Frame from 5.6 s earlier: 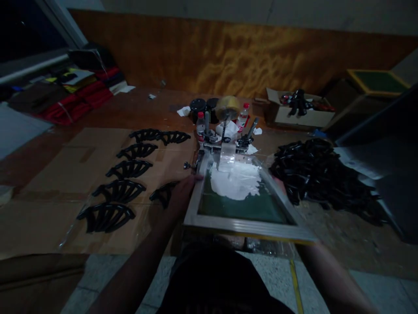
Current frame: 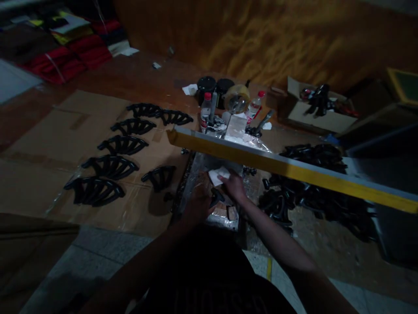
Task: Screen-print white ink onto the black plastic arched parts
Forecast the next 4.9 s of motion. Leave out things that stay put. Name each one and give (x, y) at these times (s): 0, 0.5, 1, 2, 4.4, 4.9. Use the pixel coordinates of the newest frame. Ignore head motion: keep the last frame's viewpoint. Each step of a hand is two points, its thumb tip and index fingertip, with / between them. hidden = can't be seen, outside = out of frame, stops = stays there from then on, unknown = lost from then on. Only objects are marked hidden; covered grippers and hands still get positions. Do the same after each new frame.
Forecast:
aluminium screen-printing frame with yellow edge: (268, 162) (268, 162) (268, 162) (236, 194) (272, 156) (274, 154)
black plastic arched part: hidden (226, 195) (260, 195) hidden hidden hidden
black plastic arched part: hidden hidden (276, 194) hidden (141, 182) hidden
black plastic arched part: hidden hidden hidden hidden (256, 194) (217, 185)

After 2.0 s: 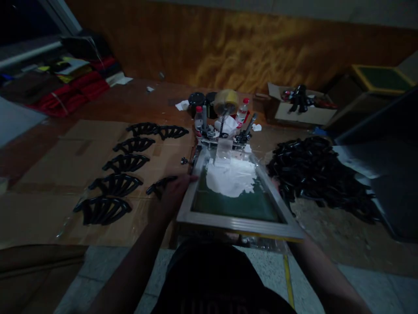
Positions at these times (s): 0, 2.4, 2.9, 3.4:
aluminium screen-printing frame with yellow edge: (234, 190) (265, 154) (265, 151) (234, 194)
black plastic arched part: hidden (256, 191) (217, 188) hidden
left hand: (189, 176)/(197, 177) (156, 193)/(157, 197) (178, 148)/(186, 152) (189, 180)/(196, 178)

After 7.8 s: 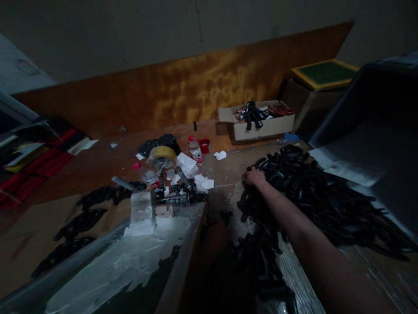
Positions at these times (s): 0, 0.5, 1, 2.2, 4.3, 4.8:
aluminium screen-printing frame with yellow edge: (114, 266) (114, 266) (114, 266) (173, 286) (197, 216) (197, 216)
ink-covered squeegee: (142, 212) (142, 212) (142, 212) (146, 251) (133, 211) (133, 211)
right hand: (245, 179)/(247, 177) (246, 205)/(246, 204) (253, 216)/(250, 209) (168, 247)/(166, 227) (221, 268)/(222, 274) (238, 241)/(246, 239)

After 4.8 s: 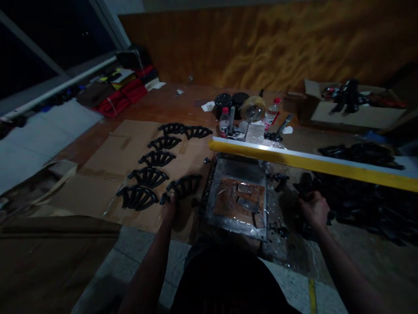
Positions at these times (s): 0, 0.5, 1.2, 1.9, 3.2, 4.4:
black plastic arched part: (304, 195) (246, 203) (245, 194) (242, 192) hidden hidden
nested bunch of black arched parts: (185, 185) (185, 185) (182, 185) (182, 186) (189, 148) (189, 144)
right hand: (299, 196)/(306, 198) (253, 201)/(243, 196) (257, 192)/(251, 183) (247, 195)/(245, 195) (193, 153)/(195, 151) (195, 152)/(196, 148)

